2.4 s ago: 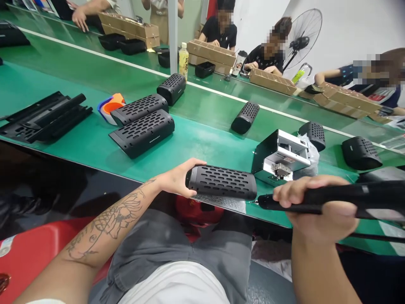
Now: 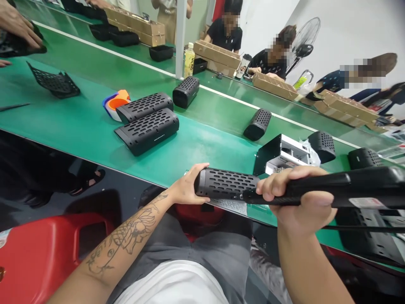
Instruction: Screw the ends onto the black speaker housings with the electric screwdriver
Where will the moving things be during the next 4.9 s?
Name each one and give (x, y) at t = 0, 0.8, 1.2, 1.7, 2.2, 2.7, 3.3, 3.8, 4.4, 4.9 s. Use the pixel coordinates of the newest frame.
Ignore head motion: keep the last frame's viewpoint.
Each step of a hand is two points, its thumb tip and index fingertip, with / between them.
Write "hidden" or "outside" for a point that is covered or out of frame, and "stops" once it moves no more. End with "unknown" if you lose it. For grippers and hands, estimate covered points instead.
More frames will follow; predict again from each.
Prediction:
black electric screwdriver: (335, 188) (306, 187) (306, 187) (350, 166) (326, 189) (272, 178) (304, 180) (348, 165) (352, 167) (372, 208)
black perforated speaker housing: (229, 185) (226, 185) (226, 185) (234, 187) (230, 187) (225, 186) (228, 185) (230, 197) (229, 186) (229, 186)
left hand: (208, 201)/(210, 164) (208, 201)/(211, 166) (207, 201)/(211, 168) (211, 203)/(213, 168) (212, 203)/(214, 169) (215, 203)/(215, 169) (219, 207)/(206, 175) (225, 209)/(249, 198) (224, 201)/(231, 172) (225, 202)/(232, 172)
right hand: (328, 197)/(294, 180) (269, 193)/(267, 189) (267, 195)/(266, 193) (324, 153)/(324, 163) (324, 197)/(290, 180) (229, 188)/(234, 185) (267, 184)/(259, 179) (320, 153)/(320, 163) (325, 154)/(323, 161) (352, 205)/(334, 196)

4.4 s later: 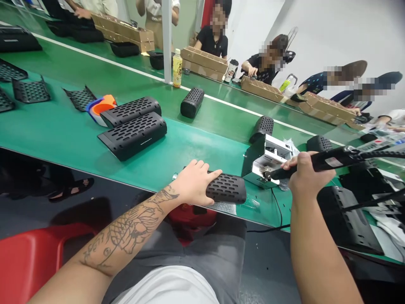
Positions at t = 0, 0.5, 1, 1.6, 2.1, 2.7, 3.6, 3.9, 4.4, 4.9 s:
black electric screwdriver: (323, 161) (332, 197) (305, 184) (301, 193) (325, 172) (334, 174) (273, 183) (271, 184) (314, 160) (290, 187)
left hand: (212, 201)/(219, 172) (213, 203)/(219, 173) (213, 203)/(219, 173) (214, 203)/(219, 172) (219, 206)/(220, 173) (221, 191)/(214, 174) (223, 190)/(213, 177) (222, 191)/(213, 175) (220, 183)/(217, 174) (200, 205)/(202, 172)
right hand: (300, 150)/(299, 157) (314, 195)/(302, 188) (275, 182)/(278, 186) (277, 200)/(275, 195) (314, 161)/(303, 163) (359, 167)/(316, 167) (246, 194)/(244, 187) (238, 196)/(239, 190) (304, 147)/(298, 159) (307, 202)/(271, 182)

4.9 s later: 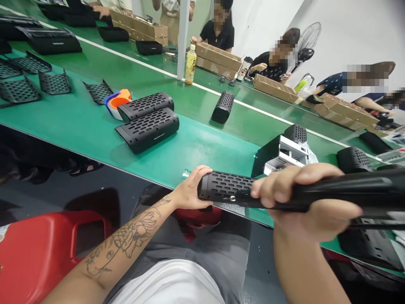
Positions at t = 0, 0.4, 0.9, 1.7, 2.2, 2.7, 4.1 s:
black electric screwdriver: (329, 193) (260, 173) (255, 179) (348, 167) (376, 182) (379, 207) (334, 200)
black perforated speaker housing: (229, 188) (214, 186) (213, 186) (257, 129) (272, 127) stops
black perforated speaker housing: (223, 107) (223, 107) (223, 107) (223, 107) (251, 104) (236, 134) (231, 184)
left hand: (210, 202)/(214, 170) (210, 202)/(213, 173) (212, 203)/(214, 174) (243, 146)/(236, 124) (245, 119)/(235, 103) (210, 151)/(205, 129) (200, 196)/(208, 166)
right hand: (355, 209)/(302, 186) (229, 182)/(233, 176) (217, 194)/(225, 186) (327, 152)/(323, 164) outside/(374, 180) (386, 205)/(356, 194) (299, 199)/(297, 199)

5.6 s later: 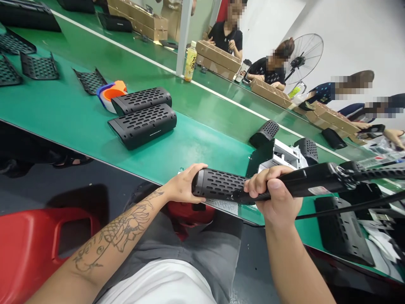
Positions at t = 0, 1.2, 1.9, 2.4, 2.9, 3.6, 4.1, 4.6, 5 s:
black electric screwdriver: (301, 182) (330, 173) (271, 176) (259, 178) (340, 161) (369, 211) (321, 191) (320, 194) (314, 190)
black perforated speaker housing: (223, 186) (227, 185) (218, 185) (213, 184) (223, 189) (224, 184) stops
left hand: (203, 199)/(208, 167) (205, 200)/(208, 167) (207, 202)/(209, 168) (206, 201)/(209, 169) (220, 249)/(219, 216) (221, 200)/(226, 170) stops
right hand: (269, 179)/(270, 181) (312, 158)/(310, 168) (234, 175)/(238, 173) (215, 186)/(224, 184) (315, 145)/(316, 156) (351, 202)/(333, 196) (290, 184)/(289, 191) (294, 196)/(290, 194) (283, 197)/(280, 191)

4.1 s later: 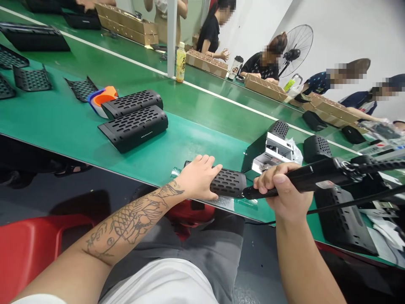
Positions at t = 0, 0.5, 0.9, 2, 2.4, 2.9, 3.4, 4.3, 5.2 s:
black electric screwdriver: (304, 179) (303, 182) (297, 179) (297, 182) (318, 155) (327, 186) (275, 169) (285, 171) (270, 174)
black perforated speaker housing: (217, 181) (217, 180) (218, 181) (218, 181) (218, 184) (214, 184) (211, 186) (213, 185) (210, 186)
left hand: (216, 197)/(218, 168) (217, 198)/(218, 168) (217, 197)/(219, 167) (214, 196)/(217, 169) (226, 181)/(217, 170) (219, 173)/(208, 175) (221, 172)/(210, 175) (221, 172)/(209, 176) (221, 177)/(210, 180)
right hand: (273, 174)/(276, 182) (277, 186)/(277, 185) (266, 188)/(267, 182) (270, 184)/(271, 182) (305, 145)/(301, 153) (346, 186)/(303, 175) (248, 170)/(248, 171) (263, 166)/(261, 170) (244, 181)/(239, 172)

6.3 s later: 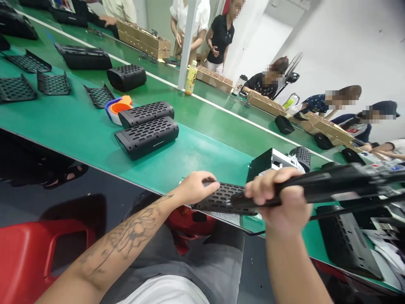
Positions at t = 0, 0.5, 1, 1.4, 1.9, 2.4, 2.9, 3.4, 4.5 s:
black electric screwdriver: (313, 187) (326, 179) (358, 208) (350, 220) (350, 219) (316, 204) (313, 205) (325, 180) (288, 190)
black perforated speaker housing: (220, 198) (233, 134) (232, 126) stops
black perforated speaker housing: (147, 137) (147, 137) (147, 137) (167, 148) (221, 193) (221, 192) (221, 192) (227, 195) (219, 196)
left hand: (215, 190)/(217, 184) (214, 150)/(208, 130) (192, 135)/(189, 116) (168, 162)/(179, 139) (212, 201)/(235, 192) (214, 200)/(235, 192) (215, 199)/(235, 192) (228, 192)/(230, 180) (223, 178)/(213, 187)
right hand: (280, 182)/(273, 182) (309, 165)/(306, 174) (361, 203)/(335, 193) outside/(374, 202) (366, 233)/(315, 203) (304, 209)/(286, 198) (298, 208)/(283, 200) (329, 170)/(308, 175) (272, 197)/(258, 189)

